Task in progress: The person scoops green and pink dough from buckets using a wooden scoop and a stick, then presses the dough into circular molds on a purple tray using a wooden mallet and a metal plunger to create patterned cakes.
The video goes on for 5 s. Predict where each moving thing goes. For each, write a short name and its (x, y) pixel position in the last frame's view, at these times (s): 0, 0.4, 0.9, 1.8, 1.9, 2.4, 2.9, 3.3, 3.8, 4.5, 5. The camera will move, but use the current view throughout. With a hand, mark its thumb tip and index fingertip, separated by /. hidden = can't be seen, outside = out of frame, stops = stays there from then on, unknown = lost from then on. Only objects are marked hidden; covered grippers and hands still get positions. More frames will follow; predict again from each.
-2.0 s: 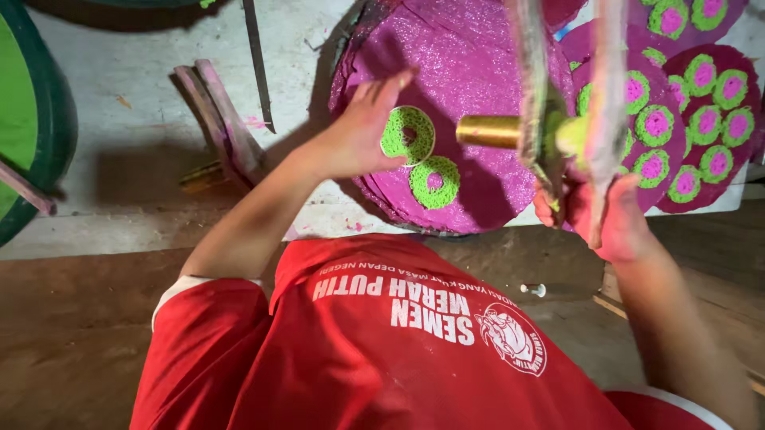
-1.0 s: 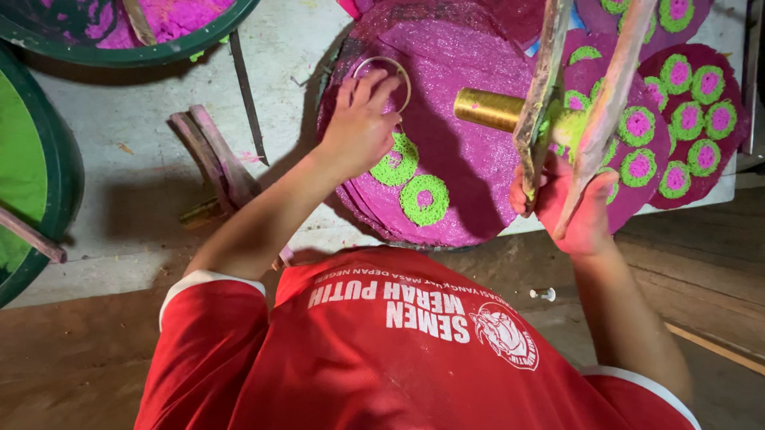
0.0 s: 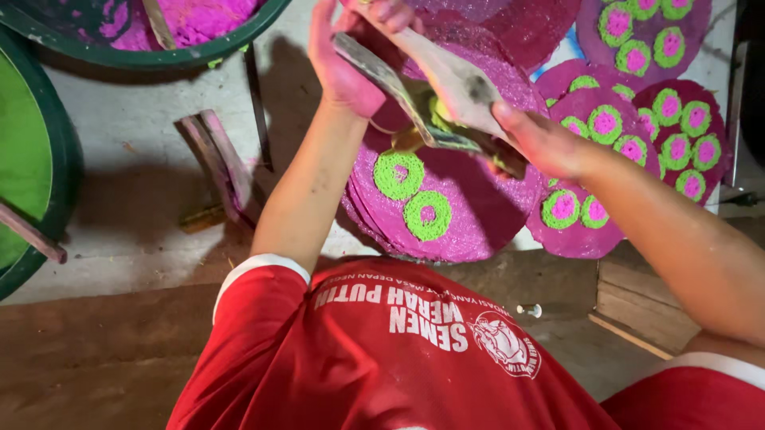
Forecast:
wooden dough press with brass nozzle and green-smeared plunger: (445, 102) (403, 92) (403, 74) (587, 147) (601, 160) (481, 252) (424, 388) (234, 321) outside outside outside
thin white ring mold: (390, 113) (390, 113) (390, 113) (401, 102) (426, 87) (434, 46) stops
flat wooden stick with green dough: (24, 229) (24, 229) (24, 229) (24, 229) (24, 229) (24, 229) (24, 229) (24, 229) (85, 174) (119, 178) (118, 180)
left hand: outside/(358, 13) outside/(312, 17) outside/(318, 4) (397, 139)/(410, 56) (414, 123)/(440, 42) (464, 290)/(502, 234) (398, 376)/(405, 352) (199, 378)/(226, 347) outside outside outside
right hand: (497, 107)/(482, 158) (454, 99)/(459, 146) (445, 89)/(455, 106) (624, 202)/(543, 198) (631, 220)/(549, 210) (520, 298)/(572, 265) (494, 396)/(486, 348) (363, 252)/(363, 235) (19, 181)/(36, 142) (82, 208)/(59, 200) (83, 221)/(71, 214)

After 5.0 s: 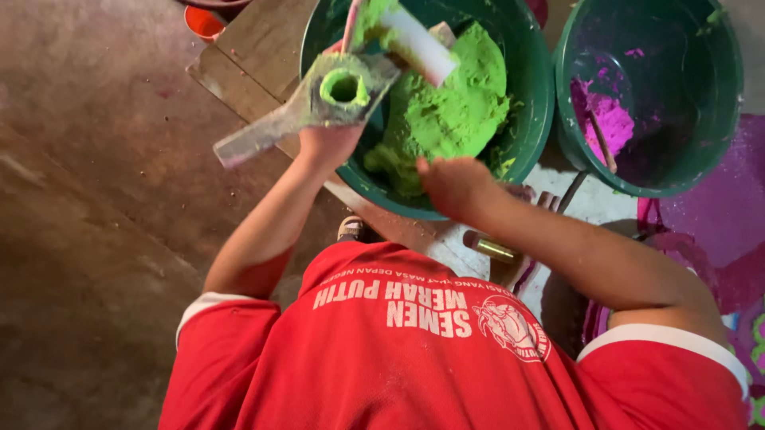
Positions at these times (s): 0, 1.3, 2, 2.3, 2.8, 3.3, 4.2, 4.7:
wooden dough press with brass nozzle and green-smeared plunger: (350, 76) (386, 88) (394, 25) outside (428, 50) (371, 74) outside outside
flat wooden stick with green dough: (478, 185) (637, 183) (525, 50) (479, 117) (524, 116) (635, 153) (470, 131) (489, 132)
left hand: (379, 95)/(350, 46) (404, 142)/(413, 71) (405, 27)/outside (404, 23)/outside (425, 51)/outside (391, 123)/(401, 62) (406, 21)/outside outside
right hand: (435, 182)/(425, 167) (544, 176)/(531, 150) (521, 118)/(513, 44) (480, 140)/(479, 97) (516, 126)/(504, 105) (540, 152)/(528, 125) (462, 152)/(458, 109) (481, 153)/(477, 120)

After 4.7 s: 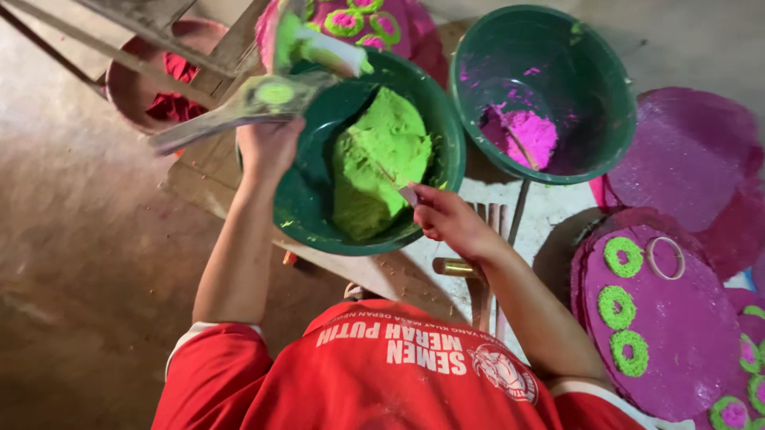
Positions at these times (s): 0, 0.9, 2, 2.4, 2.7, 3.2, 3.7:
wooden dough press with brass nozzle and green-smeared plunger: (285, 81) (535, 373) (680, 418) outside outside outside (623, 393)
thin white ring mold: (666, 258) (666, 258) (666, 258) (666, 258) (666, 258) (580, 315) (591, 285)
flat wooden stick with green dough: (406, 193) (397, 207) stops
round purple mesh tray with green dough rings: (660, 320) (660, 320) (660, 320) (598, 324) (630, 319) (594, 323) (594, 323)
left hand: (300, 116)/(294, 90) (510, 371)/(516, 348) (618, 281)/(627, 263) (501, 258)/(505, 247) (510, 338)/(509, 272) (536, 337)/(567, 278) (614, 258)/(662, 277)
right hand: (414, 210)/(404, 185) outside/(623, 415) outside/(621, 425) outside outside/(670, 427) outside outside

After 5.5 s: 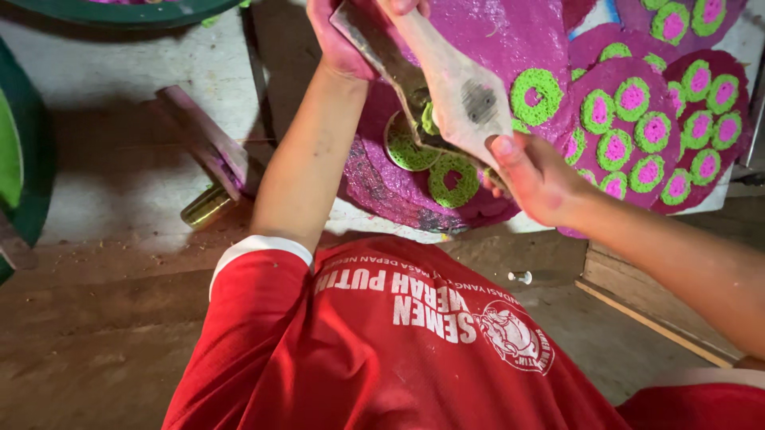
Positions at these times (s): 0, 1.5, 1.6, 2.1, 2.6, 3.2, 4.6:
wooden dough press with brass nozzle and green-smeared plunger: (452, 105) (492, 116) (487, 87) (448, 71) (441, 49) (601, 115) (631, 167)
thin white ring mold: (414, 141) (414, 141) (414, 141) (414, 141) (414, 141) (414, 141) (440, 83)
right hand: (504, 142)/(486, 176) (560, 123)/(501, 150) (550, 100)/(502, 137) (503, 86)/(502, 135) (489, 81)/(488, 117) (662, 182)/(567, 168) (666, 237)/(588, 196)

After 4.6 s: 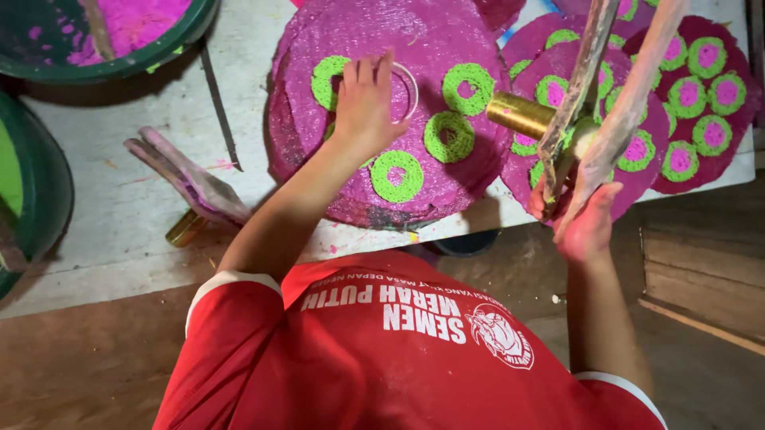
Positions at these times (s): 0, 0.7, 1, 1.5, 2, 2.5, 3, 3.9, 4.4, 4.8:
wooden dough press with brass nozzle and green-smeared plunger: (581, 134) (435, 73) (413, 76) (406, 65) (491, 54) (610, 153) (457, 188) (117, 428) outside outside
thin white ring mold: (391, 92) (399, 104) (399, 104) (399, 104) (399, 104) (415, 76) (421, 46) stops
flat wooden stick with green dough: (10, 245) (10, 245) (10, 245) (10, 245) (10, 245) (10, 245) (10, 245) (10, 245) (10, 245) (35, 126)
left hand: (403, 124)/(378, 46) outside/(348, 6) (304, 7)/(324, 28) outside/(317, 18) (389, 46)/(377, 23) (420, 117)/(405, 20) (444, 210)/(461, 178) outside/(110, 390) outside outside
right hand: (626, 194)/(552, 171) (487, 68)/(492, 125) (455, 75)/(475, 117) (444, 70)/(458, 96) (544, 72)/(532, 113) (619, 207)/(555, 203) (506, 262)/(509, 228) outside/(201, 383) outside (59, 140)/(59, 132)

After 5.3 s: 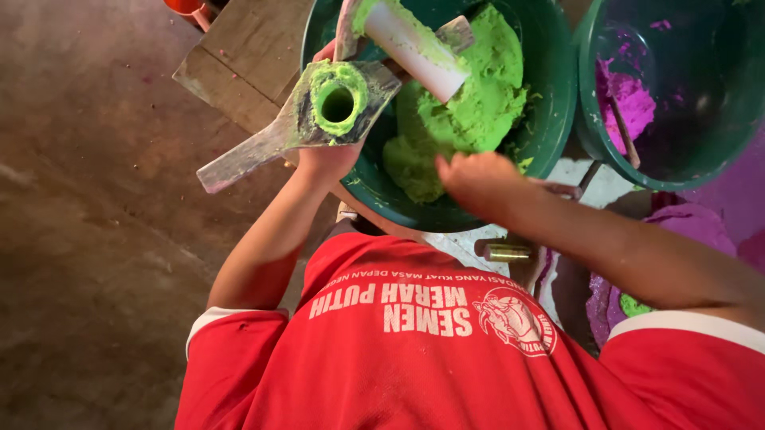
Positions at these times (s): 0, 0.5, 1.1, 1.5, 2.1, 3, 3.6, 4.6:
wooden dough press with brass nozzle and green-smeared plunger: (347, 84) (415, 97) (437, 95) (454, 32) (431, 32) (434, 92) (433, 67) outside
flat wooden stick with green dough: (508, 182) (564, 202) (591, 189) (481, 140) (516, 124) (553, 151) (598, 175) (468, 122)
left hand: (381, 102)/(346, 47) (426, 108)/(422, 49) (445, 125)/(449, 66) (456, 46)/outside (449, 42)/outside (446, 115)/(465, 51) (437, 97)/(444, 5) (451, 3)/outside
right hand: (459, 179)/(443, 158) (580, 216)/(562, 197) (545, 183)/(549, 171) (502, 168)/(509, 126) (536, 141)/(528, 110) (494, 141)/(498, 132) (543, 161)/(547, 151) (493, 139)/(499, 93)

